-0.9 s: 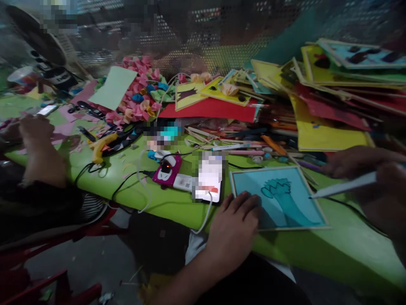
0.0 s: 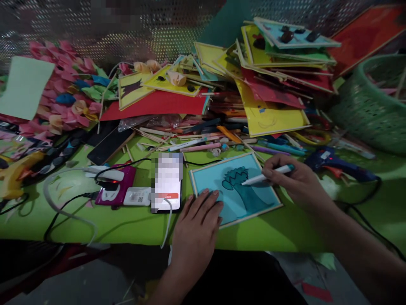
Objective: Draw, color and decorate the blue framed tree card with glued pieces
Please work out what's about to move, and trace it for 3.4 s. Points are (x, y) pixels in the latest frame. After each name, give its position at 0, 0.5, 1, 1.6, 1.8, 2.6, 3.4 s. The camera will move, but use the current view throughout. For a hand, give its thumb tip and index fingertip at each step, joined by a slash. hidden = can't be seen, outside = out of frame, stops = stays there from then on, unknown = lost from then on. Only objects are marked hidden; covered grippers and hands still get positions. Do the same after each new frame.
white marker with teal end: (268, 175) (266, 176) (280, 170) (312, 157) (312, 154) (300, 154) (288, 168)
left hand: (216, 215)/(224, 205) (215, 215)/(224, 206) (216, 215)/(224, 206) (211, 221)/(218, 215) (215, 230)/(220, 226) (220, 242)/(226, 240) (220, 235)/(224, 229)
right hand: (261, 170)/(267, 174) (259, 170)/(265, 175) (283, 160)/(283, 166) (301, 156)/(304, 154) (303, 149)/(304, 151) (295, 149)/(289, 147) (277, 166)/(273, 160)

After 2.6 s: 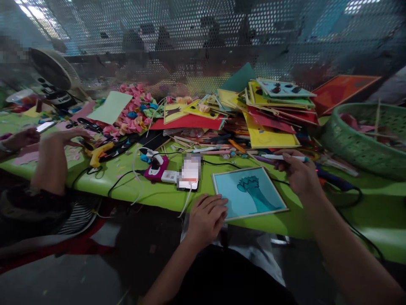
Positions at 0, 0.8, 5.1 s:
white marker with teal end: (284, 158) (274, 165) hidden
red framed card: (271, 120) (271, 120) (264, 126)
left hand: (224, 211)/(228, 210) (224, 208)/(228, 204) (222, 198)/(226, 199)
right hand: (280, 153)/(277, 153) (266, 163)/(266, 160) (265, 136)/(262, 138)

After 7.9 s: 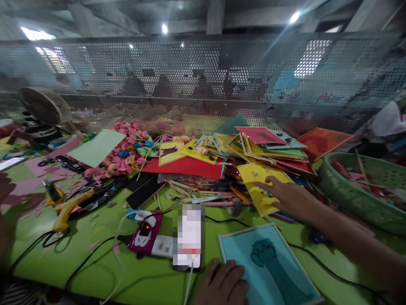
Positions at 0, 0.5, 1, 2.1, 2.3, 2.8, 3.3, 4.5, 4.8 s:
white marker with teal end: hidden hidden (302, 208) (258, 245) (256, 245) stops
right hand: (275, 197)/(256, 184) (275, 200)/(260, 185) (284, 200)/(271, 197) (246, 244)/(251, 247) (245, 244)/(251, 247) (244, 245)/(250, 248) stops

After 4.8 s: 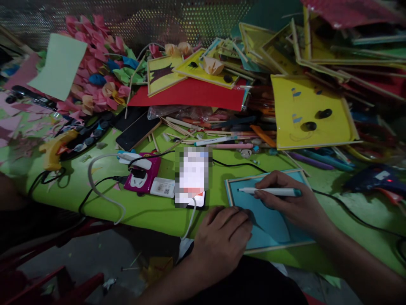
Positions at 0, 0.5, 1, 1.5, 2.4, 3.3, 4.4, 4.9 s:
white marker with teal end: (270, 191) (271, 190) (273, 190) (274, 190) (276, 189) (277, 188) (279, 186) (281, 187)
right hand: (254, 191)/(259, 192) (255, 188)/(259, 190) (256, 188)/(261, 190) (258, 189)/(262, 190) (260, 188)/(265, 191) (261, 185)/(265, 187) (264, 182)/(268, 186) (265, 182)/(270, 187)

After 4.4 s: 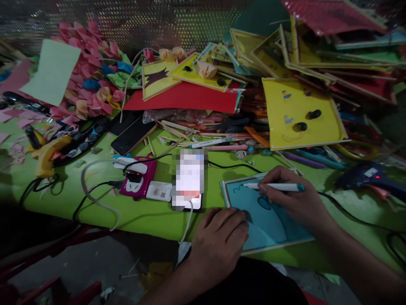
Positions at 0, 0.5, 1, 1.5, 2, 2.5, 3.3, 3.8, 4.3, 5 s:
white marker with teal end: (273, 186) (275, 187) (276, 187) (277, 186) (278, 185) (279, 185) (281, 185) (283, 187) (284, 188) (284, 190)
right hand: (259, 183)/(263, 187) (259, 183)/(265, 187) (262, 183)/(266, 188) (262, 182)/(267, 188) (263, 180)/(267, 186) (264, 181)/(269, 185) (266, 180)/(271, 186) (268, 181)/(273, 188) stops

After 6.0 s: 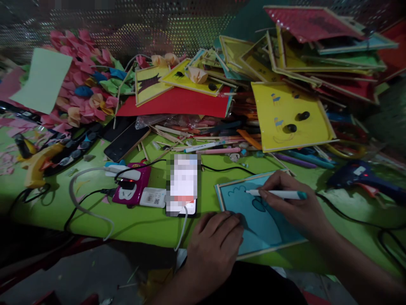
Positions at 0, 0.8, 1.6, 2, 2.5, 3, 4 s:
white marker with teal end: (276, 194) (277, 194) (280, 197) (281, 199) (280, 201) (277, 200) (278, 203)
right hand: (261, 189)/(266, 195) (263, 191)/(267, 196) (264, 193)/(268, 199) (264, 194)/(268, 200) (263, 196)/(267, 201) (260, 196)/(265, 200) (261, 199)/(265, 203)

